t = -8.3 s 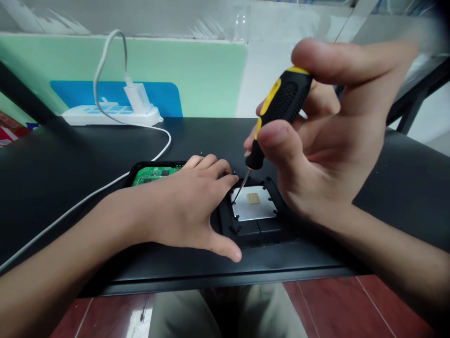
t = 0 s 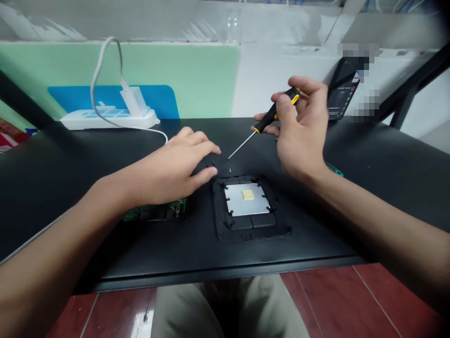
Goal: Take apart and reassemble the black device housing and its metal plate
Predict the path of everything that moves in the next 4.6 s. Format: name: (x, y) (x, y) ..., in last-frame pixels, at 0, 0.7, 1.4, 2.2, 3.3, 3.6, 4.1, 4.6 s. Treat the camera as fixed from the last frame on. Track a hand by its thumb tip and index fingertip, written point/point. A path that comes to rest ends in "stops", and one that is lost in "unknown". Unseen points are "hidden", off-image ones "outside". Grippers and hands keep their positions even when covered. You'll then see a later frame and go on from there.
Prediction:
black and yellow screwdriver: (267, 119) (262, 122) (282, 122) (277, 168) hidden hidden hidden (269, 153)
metal plate with yellow pad: (247, 199) (247, 199) (247, 199) (247, 199) (235, 185) (236, 168) (231, 159) (230, 150)
black plastic housing cover: (250, 207) (250, 207) (253, 209) (241, 200) (239, 197) stops
left hand: (220, 174)/(222, 159) (213, 172)/(223, 166) (235, 203)/(241, 173) (229, 233)/(232, 172) (229, 235)/(228, 171) (239, 215)/(221, 144) (223, 174)/(225, 145) (223, 164)/(224, 134)
right hand: (277, 98)/(290, 83) (265, 101)/(278, 92) (277, 97)/(282, 88) (251, 145)/(256, 140) (242, 203)/(237, 179) (241, 187)/(235, 160) (233, 177)/(232, 147) (232, 174)/(230, 130)

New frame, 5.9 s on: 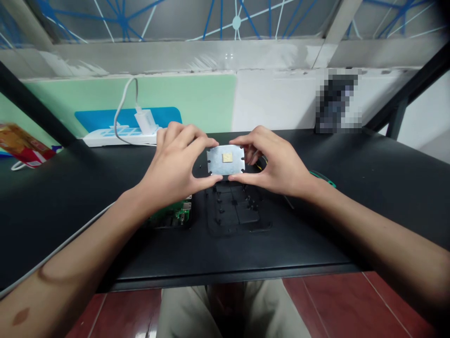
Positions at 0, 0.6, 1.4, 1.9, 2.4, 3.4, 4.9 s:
left hand: (218, 171)/(215, 147) (224, 181)/(222, 155) (232, 180)/(230, 148) (220, 174)/(218, 148) (216, 175)/(213, 150) (216, 177)/(214, 152) (234, 182)/(231, 148)
right hand: (231, 178)/(231, 148) (223, 191)/(223, 153) (223, 187)/(221, 156) (228, 179)/(228, 150) (229, 178)/(229, 151) (229, 179)/(230, 151) (216, 191)/(219, 158)

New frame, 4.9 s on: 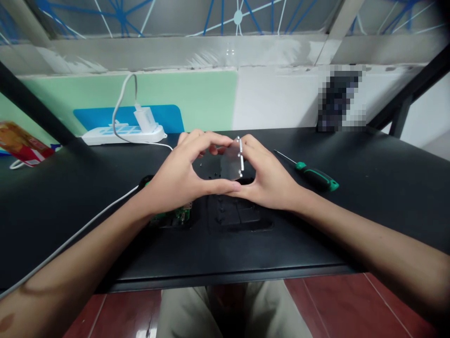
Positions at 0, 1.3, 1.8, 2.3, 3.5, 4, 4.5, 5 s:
black and yellow screwdriver: (261, 165) (261, 165) (261, 165) (261, 165) (261, 165) (261, 165) (269, 175) (291, 121)
metal plate with yellow pad: (233, 160) (223, 164) (231, 174) (235, 196) (239, 198) stops
left hand: (236, 181)/(233, 147) (220, 178)/(219, 151) (228, 189)/(225, 162) (235, 212)/(229, 189) (238, 214)/(234, 192) (237, 214)/(233, 193) (221, 158)/(216, 167) (223, 182)/(221, 171)
right hand: (218, 191)/(220, 157) (231, 182)/(227, 151) (244, 150)/(237, 140) (248, 140)/(244, 144) (246, 143)/(243, 148) (253, 142)/(254, 143) (250, 160)/(257, 149) (288, 104)/(299, 75)

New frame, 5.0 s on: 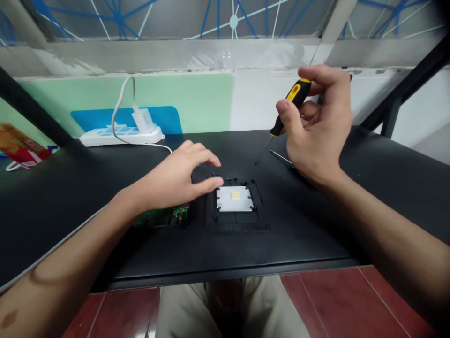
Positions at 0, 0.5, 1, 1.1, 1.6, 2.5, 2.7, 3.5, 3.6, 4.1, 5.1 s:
black and yellow screwdriver: (281, 122) (256, 136) (248, 140) (250, 137) (272, 135) (263, 139) (263, 141) (261, 140) (262, 139) (263, 140) (264, 136)
left hand: (219, 181)/(217, 170) (210, 235)/(219, 192) (215, 237)/(219, 188) (220, 238)/(221, 185) (223, 235)/(225, 184) (243, 244)/(245, 189) (246, 243)/(247, 189) (248, 235)/(247, 193) (248, 234)/(247, 194) (247, 233)/(247, 193) (244, 229)/(247, 193)
right hand: (280, 106)/(290, 78) (257, 124)/(271, 104) (251, 130)/(266, 113) (257, 125)/(272, 110) (281, 104)/(290, 96) (268, 115)/(277, 98) (268, 114)/(277, 98) (272, 112)/(280, 96) (274, 110)/(281, 95) (274, 110)/(279, 95) (271, 113)/(281, 96)

